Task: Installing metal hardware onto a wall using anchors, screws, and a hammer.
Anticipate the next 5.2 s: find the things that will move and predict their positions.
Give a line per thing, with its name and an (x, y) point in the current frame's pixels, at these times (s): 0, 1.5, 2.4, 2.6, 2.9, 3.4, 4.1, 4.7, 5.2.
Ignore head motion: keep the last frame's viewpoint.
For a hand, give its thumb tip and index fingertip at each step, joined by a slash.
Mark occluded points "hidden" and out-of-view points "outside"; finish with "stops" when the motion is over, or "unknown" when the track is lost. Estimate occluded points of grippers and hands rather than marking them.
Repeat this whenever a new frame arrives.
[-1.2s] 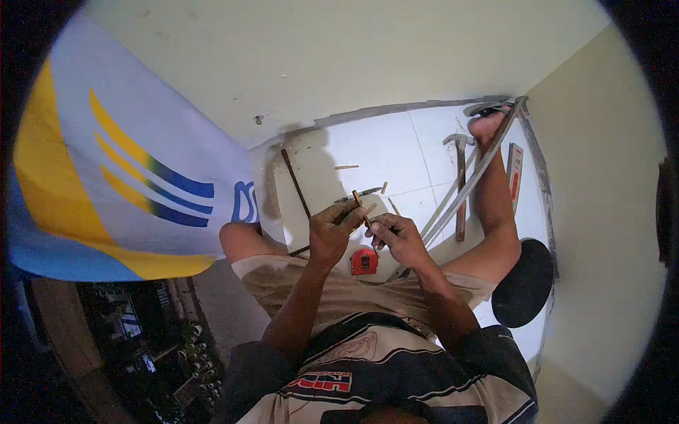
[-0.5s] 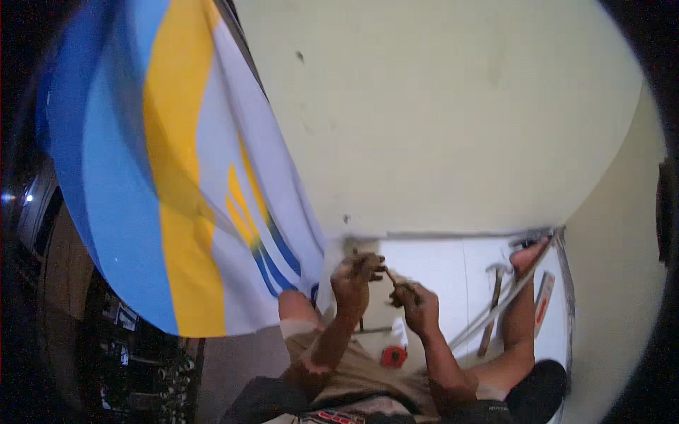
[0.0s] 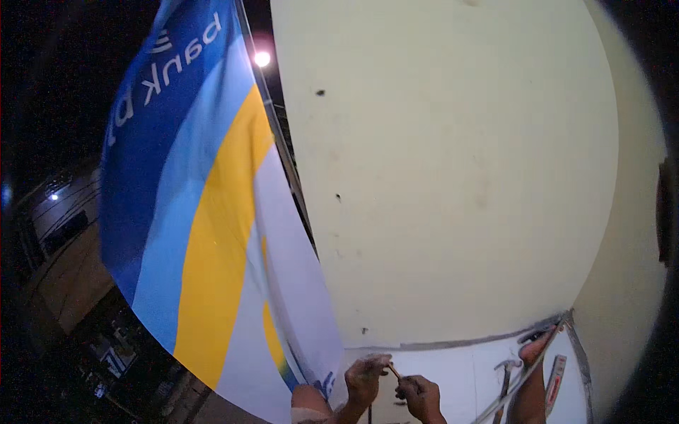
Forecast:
small wooden peg: (396, 372) (382, 357) (372, 344) (378, 351) (377, 349) (374, 348) (391, 353) (412, 354) (403, 348)
left hand: (380, 362)/(380, 356) (369, 347)/(370, 342) (353, 336)/(366, 330) (363, 340)/(370, 332) (360, 340)/(372, 332) (357, 339)/(367, 333) (377, 340)/(383, 334) (402, 345)/(405, 341) (395, 336)/(399, 330)
right hand: (404, 381)/(399, 383) (394, 368)/(391, 371) (393, 347)/(383, 363) (396, 350)/(384, 367) (397, 350)/(385, 366) (391, 352)/(381, 366) (404, 355)/(387, 368) (425, 354)/(411, 364) (418, 347)/(408, 363)

